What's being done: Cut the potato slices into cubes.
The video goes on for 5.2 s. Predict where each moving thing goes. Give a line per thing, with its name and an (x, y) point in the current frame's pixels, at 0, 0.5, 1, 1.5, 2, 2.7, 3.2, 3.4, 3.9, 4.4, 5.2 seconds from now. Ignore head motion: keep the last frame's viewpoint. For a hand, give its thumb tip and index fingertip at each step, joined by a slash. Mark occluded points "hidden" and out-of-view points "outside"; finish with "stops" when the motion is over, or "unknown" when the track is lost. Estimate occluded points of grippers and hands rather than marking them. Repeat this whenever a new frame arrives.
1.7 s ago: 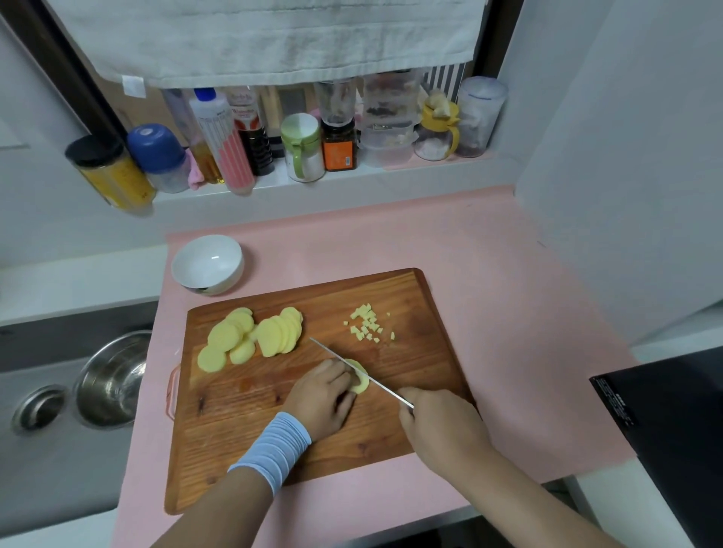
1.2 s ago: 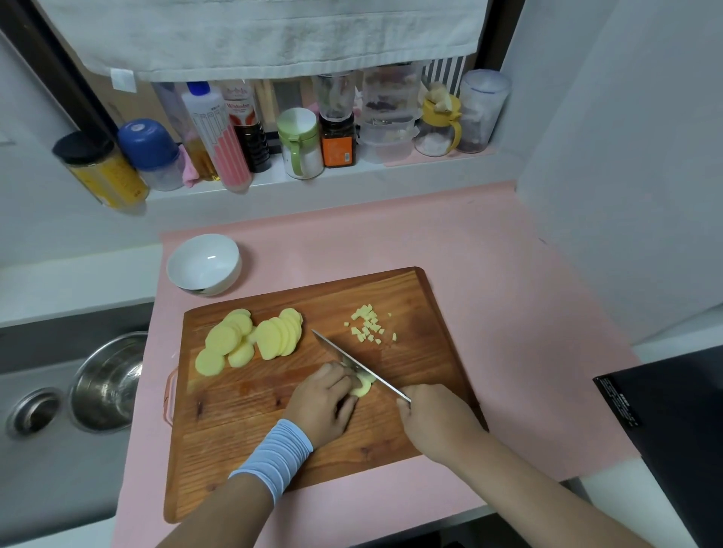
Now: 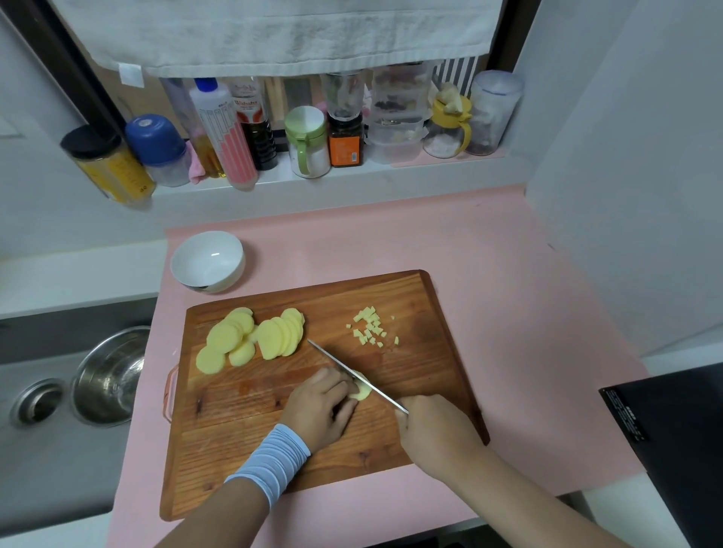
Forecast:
steel cleaver with dark handle: (359, 377) (359, 373) (361, 380) (356, 375) (357, 383) (350, 375) (344, 393) (338, 401) (364, 371) (390, 330) (372, 371)
yellow potato slice: (359, 386) (359, 387) (359, 390) (358, 391) (357, 395) (357, 397) (344, 377) (341, 377) (330, 341) (352, 378) (339, 388)
left hand: (355, 399)/(355, 393) (356, 395)/(352, 395) (356, 396)/(354, 394) (352, 394)/(349, 395) (353, 394)/(350, 397) (352, 395)/(352, 397) (329, 343)/(333, 331) (344, 381)/(349, 375) (324, 344)/(329, 348) (354, 396)/(357, 354) (325, 408)/(333, 385)
right hand: (398, 405)/(397, 421) (397, 402)/(406, 423) (399, 408)/(399, 428) (392, 402)/(395, 417) (394, 408)/(397, 427) (385, 401)/(399, 425) (399, 404)/(379, 381) (409, 412)/(383, 392) (418, 380)/(411, 382) (425, 368)/(432, 391) (405, 400)/(408, 421)

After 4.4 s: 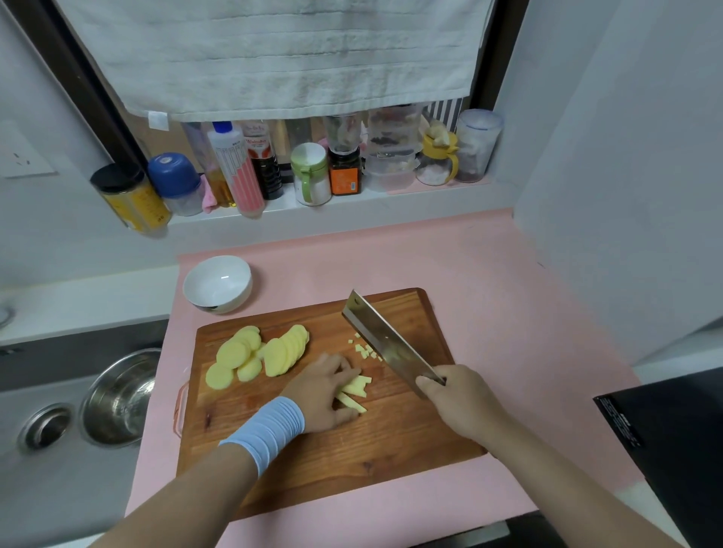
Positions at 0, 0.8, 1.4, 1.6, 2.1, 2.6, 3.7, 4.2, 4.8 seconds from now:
steel cleaver with dark handle: (390, 341) (373, 382) (370, 384) (366, 386) (368, 377) (368, 378) (353, 394) (354, 381) (354, 392)
yellow potato slice: (355, 390) (342, 400) (346, 401) (353, 392) (353, 397) (346, 397) (351, 393) (348, 395) (349, 399)
left hand: (357, 408)/(359, 368) (330, 421)/(337, 398) (344, 418)/(345, 401) (352, 410)/(351, 410) (350, 403)/(355, 390) (341, 397)/(344, 385) (350, 406)/(352, 403) (351, 408)/(344, 410) (350, 408)/(346, 409)
right hand: (423, 376)/(431, 398) (405, 408)/(409, 429) (401, 411)/(400, 424) (398, 410)/(395, 417) (400, 400)/(395, 399) (397, 405)/(397, 415) (383, 419)/(382, 420) (385, 411)/(386, 426) (385, 420)/(384, 433)

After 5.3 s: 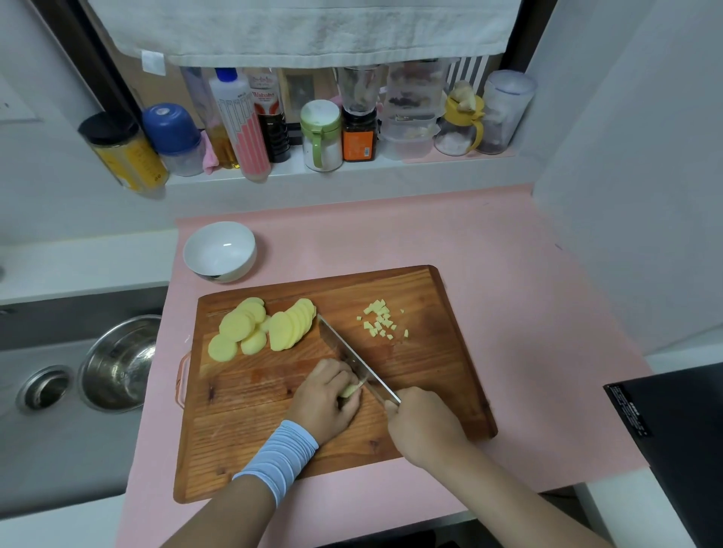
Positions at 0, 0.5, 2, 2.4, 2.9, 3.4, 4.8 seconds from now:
steel cleaver with dark handle: (357, 362) (357, 360) (352, 378) (342, 366) (337, 370) (339, 375) (343, 384)
yellow potato slice: (351, 389) (351, 379) (354, 371) (357, 371) (355, 371) (356, 371) (354, 360)
left hand: (358, 388)/(354, 385) (351, 389)/(349, 390) (345, 392)/(344, 395) (344, 395)/(344, 394) (342, 394)/(343, 397) (342, 395)/(343, 397) (327, 345)/(352, 348)
right hand: (389, 396)/(390, 411) (388, 389)/(389, 410) (384, 407)/(384, 425) (371, 400)/(373, 417) (368, 398)/(371, 418) (370, 408)/(371, 429) (397, 384)/(386, 374)

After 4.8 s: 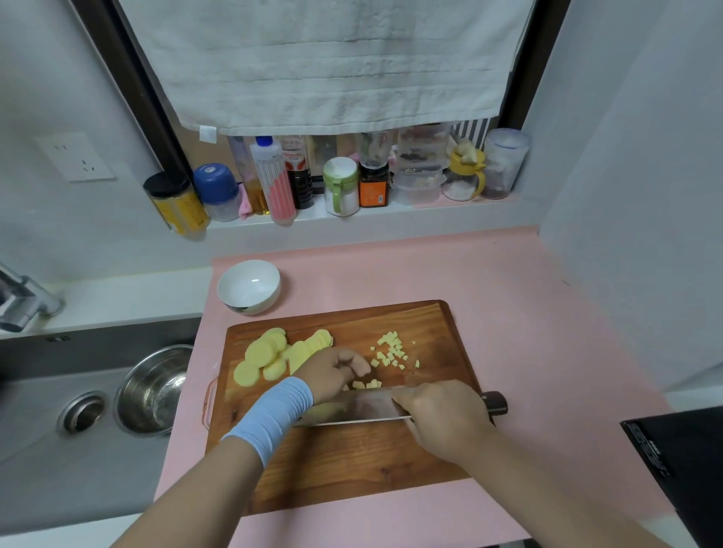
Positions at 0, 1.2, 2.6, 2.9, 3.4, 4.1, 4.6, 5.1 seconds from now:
steel cleaver with dark handle: (356, 407) (380, 395) (355, 347) (356, 344) (363, 351) (378, 378) (374, 391) (373, 396)
yellow potato slice: (299, 355) (302, 357) (306, 355) (307, 354) (289, 356) (358, 401) (365, 401) (367, 401)
left hand: (342, 371)/(365, 374) (302, 369)/(299, 357) (311, 363)/(309, 330) (315, 372)/(309, 335) (296, 362)/(290, 344) (352, 412)/(354, 404) (369, 413)/(363, 412) (367, 414)/(362, 412)
right hand: (406, 408)/(396, 400) (411, 418)/(423, 443) (378, 370)/(379, 385) (380, 369)/(380, 382) (386, 376)/(387, 387) (406, 405)/(417, 431) (410, 411)/(409, 425) (411, 416)/(414, 427)

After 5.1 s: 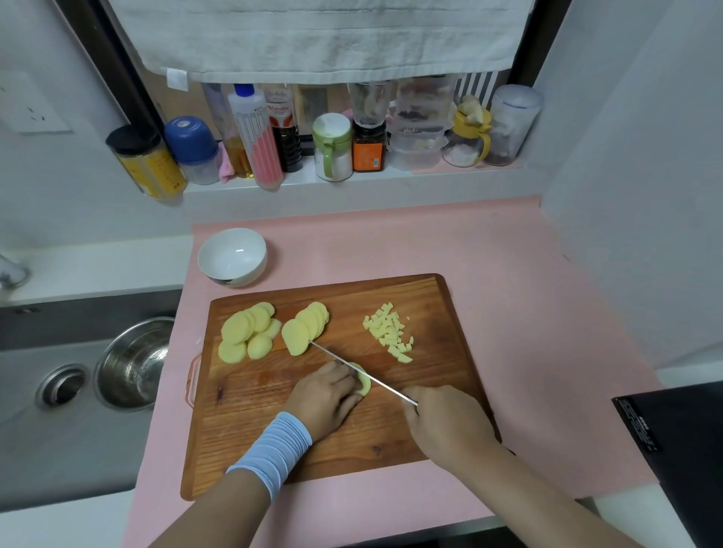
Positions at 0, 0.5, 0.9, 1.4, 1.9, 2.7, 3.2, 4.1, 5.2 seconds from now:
steel cleaver with dark handle: (366, 375) (364, 365) (363, 374) (360, 371) (358, 369) (358, 371) (355, 374) (346, 374) (351, 392)
yellow potato slice: (359, 380) (360, 382) (360, 383) (362, 386) (360, 384) (360, 388) (358, 389) (356, 396) (353, 358)
left hand: (360, 392)/(354, 389) (360, 392)/(356, 389) (360, 391)/(357, 388) (360, 392)/(358, 387) (356, 392)/(352, 392) (355, 392)/(352, 391) (353, 391)/(349, 394) (351, 391)/(348, 396) (352, 364)/(352, 366)
right hand: (405, 396)/(408, 406) (399, 390)/(406, 408) (401, 395)/(405, 411) (396, 396)/(405, 415) (393, 395)/(402, 416) (391, 398)/(400, 416) (394, 396)/(401, 415) (381, 402)/(394, 419) (414, 397)/(405, 385)

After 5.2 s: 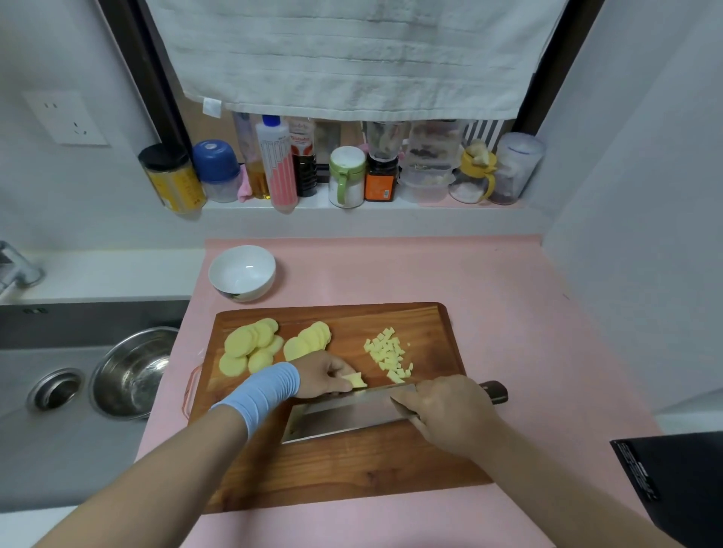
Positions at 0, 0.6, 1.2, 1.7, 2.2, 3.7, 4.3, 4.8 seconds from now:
steel cleaver with dark handle: (349, 414) (391, 341) (377, 387) (369, 392) (365, 394) (349, 384) (357, 404) (350, 397)
yellow potato slice: (352, 380) (351, 395) (343, 407) (341, 409) (349, 404) (351, 403) (349, 410) (346, 408)
left hand: (352, 386)/(351, 388) (356, 398)/(361, 371) (344, 428)/(339, 384) (319, 430)/(334, 405) (346, 428)/(341, 425) (346, 417)/(343, 420) (346, 418)/(344, 419) (341, 421)/(336, 426)
right hand: (412, 423)/(403, 410) (421, 379)/(418, 401) (401, 413)/(411, 448) (397, 415)/(412, 448) (390, 421)/(406, 450) (375, 414)/(378, 434) (386, 434)/(386, 458) (380, 429)/(384, 452)

